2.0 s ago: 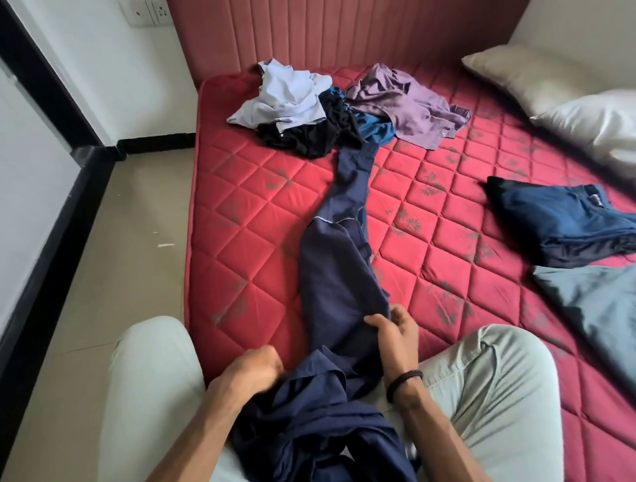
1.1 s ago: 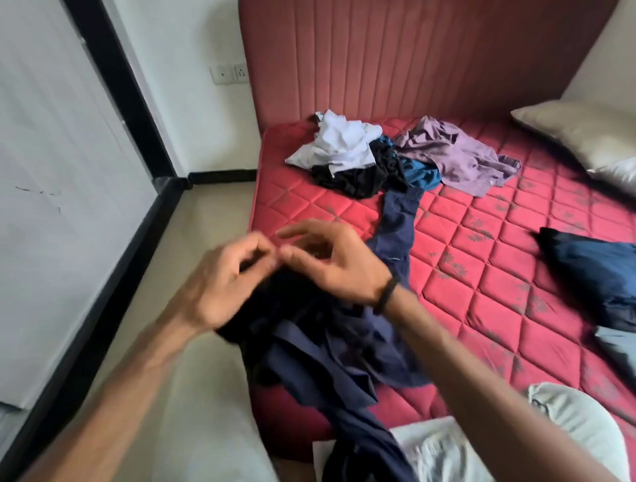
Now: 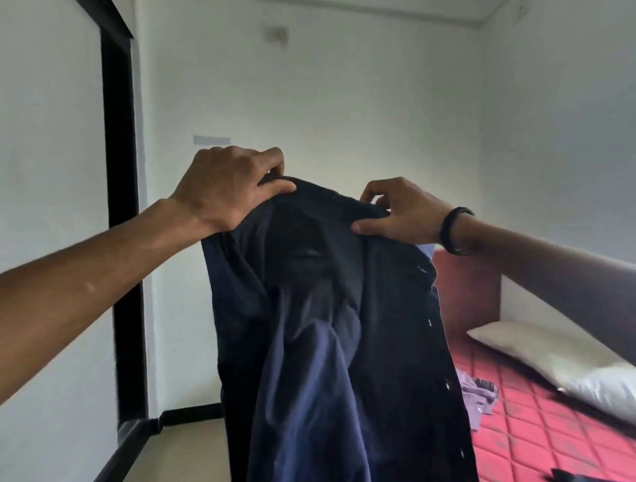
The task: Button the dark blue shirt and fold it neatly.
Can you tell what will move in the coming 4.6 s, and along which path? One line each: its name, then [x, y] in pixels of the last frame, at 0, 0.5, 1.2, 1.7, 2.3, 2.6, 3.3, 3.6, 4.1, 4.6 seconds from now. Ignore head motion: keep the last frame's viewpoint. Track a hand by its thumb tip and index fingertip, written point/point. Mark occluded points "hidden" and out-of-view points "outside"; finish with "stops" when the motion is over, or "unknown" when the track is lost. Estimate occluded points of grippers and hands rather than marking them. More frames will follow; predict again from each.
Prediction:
dark blue button-up shirt: [333, 358] [362, 352] [442, 330] [447, 428] outside outside outside outside outside outside
left hand: [297, 191]/[270, 177] [276, 194]/[269, 185] outside [249, 232]/[232, 229] [310, 465]/[304, 467] outside outside outside outside outside
right hand: [358, 224]/[367, 216] [463, 187]/[448, 192] unknown

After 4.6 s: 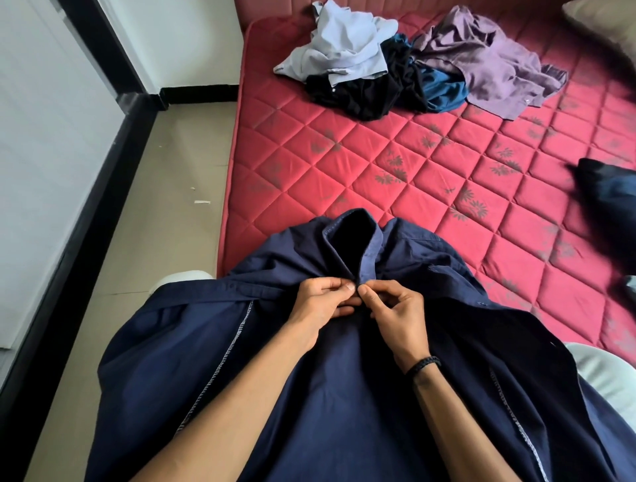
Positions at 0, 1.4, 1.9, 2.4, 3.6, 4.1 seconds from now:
dark blue button-up shirt: [353, 398] [348, 404] [346, 400] [355, 352] outside hidden
left hand: [352, 285]/[355, 286] [354, 286]/[357, 289] [355, 287]/[353, 288] [327, 253]/[328, 209] unknown
right hand: [362, 289]/[363, 287] [369, 287]/[365, 291] [367, 286]/[362, 293] [406, 238]/[391, 215] unknown

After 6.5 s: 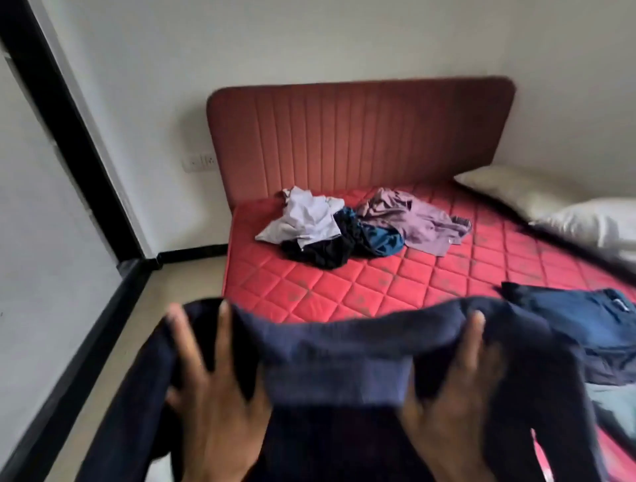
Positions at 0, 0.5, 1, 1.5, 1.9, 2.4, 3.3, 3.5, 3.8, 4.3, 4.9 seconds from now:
dark blue button-up shirt: [338, 427] [347, 383] [342, 399] [349, 399] [346, 403] [351, 406] [352, 429] [353, 432] [357, 431] [365, 427] [357, 378]
left hand: [259, 356]/[229, 300] [333, 390]/[329, 361] [236, 431]/[248, 403] outside outside outside [248, 457]/[231, 478] [253, 462]/[251, 453] outside outside [349, 321]/[351, 313]
right hand: [418, 369]/[475, 333] [360, 383]/[369, 356] [400, 435]/[390, 415] outside/[379, 450] outside outside outside outside outside outside [357, 331]/[365, 323]

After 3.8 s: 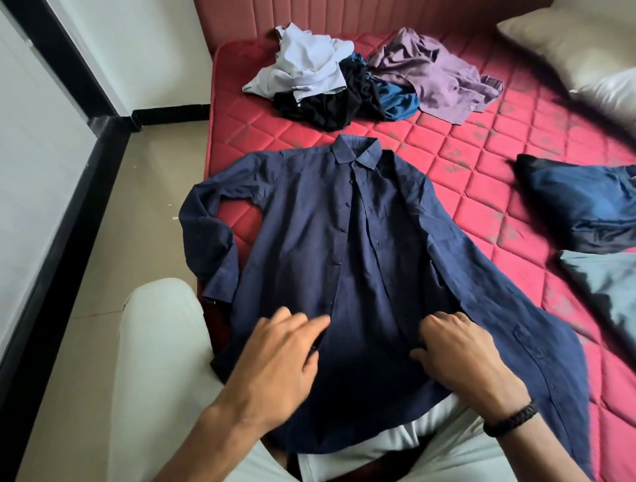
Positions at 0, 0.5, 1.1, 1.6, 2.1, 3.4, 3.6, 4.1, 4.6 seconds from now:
dark blue button-up shirt: [348, 273] [356, 271] [350, 237] [349, 230] [356, 212] [352, 222] [352, 223] [353, 226] [352, 243]
left hand: [318, 351]/[330, 312] [340, 344]/[344, 320] [347, 184]/[351, 176] [353, 183]/[353, 183] [351, 180]/[353, 176] [353, 177]/[352, 178] [349, 177]/[349, 174] [352, 178]/[347, 172] [352, 182]/[349, 180]
right hand: [410, 345]/[425, 338] [382, 349]/[396, 334] [355, 194]/[364, 187] [355, 186]/[363, 185] [363, 177]/[362, 181] [351, 183]/[355, 187] [353, 182]/[355, 186] [359, 180]/[358, 187] [348, 205]/[356, 187]

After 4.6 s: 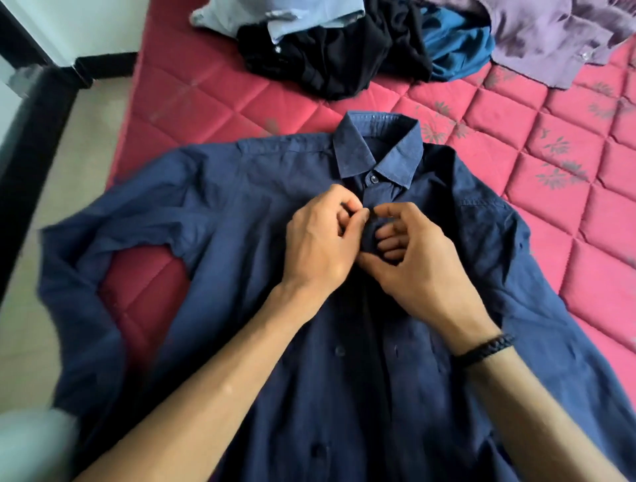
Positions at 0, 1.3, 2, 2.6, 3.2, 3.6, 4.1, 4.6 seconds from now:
dark blue button-up shirt: [358, 348] [355, 359] [357, 361] [359, 359] [357, 359] [358, 359] [361, 360] [350, 384]
left hand: [363, 213]/[358, 209] [348, 277]/[352, 277] [346, 275]/[353, 277] [345, 272]/[351, 270] [356, 269]/[357, 272] [348, 268]/[345, 264] [350, 272]/[335, 251] [329, 309]/[344, 305]
right hand: [354, 261]/[372, 223] [364, 283]/[373, 288] [362, 283]/[367, 285] [367, 277]/[362, 282] [353, 285]/[363, 287] [356, 278]/[362, 286] [373, 269]/[370, 282] [337, 314]/[396, 317]

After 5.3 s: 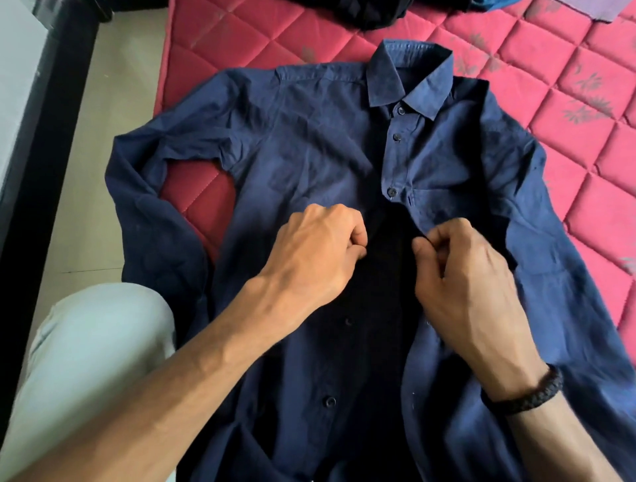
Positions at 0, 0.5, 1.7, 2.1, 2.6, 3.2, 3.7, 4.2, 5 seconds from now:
left hand: [365, 243]/[362, 244] [367, 248]/[368, 248] [363, 248]/[367, 245] [364, 252]/[367, 246] [387, 240]/[369, 244] [373, 237]/[367, 231] [365, 238]/[362, 219] [371, 239]/[366, 222] [370, 234]/[356, 222]
right hand: [416, 241]/[428, 251] [378, 251]/[379, 257] [384, 244]/[376, 254] [382, 244]/[377, 255] [366, 255]/[380, 261] [364, 252]/[376, 262] [367, 249]/[378, 261] [372, 252]/[385, 263] [366, 244]/[379, 256]

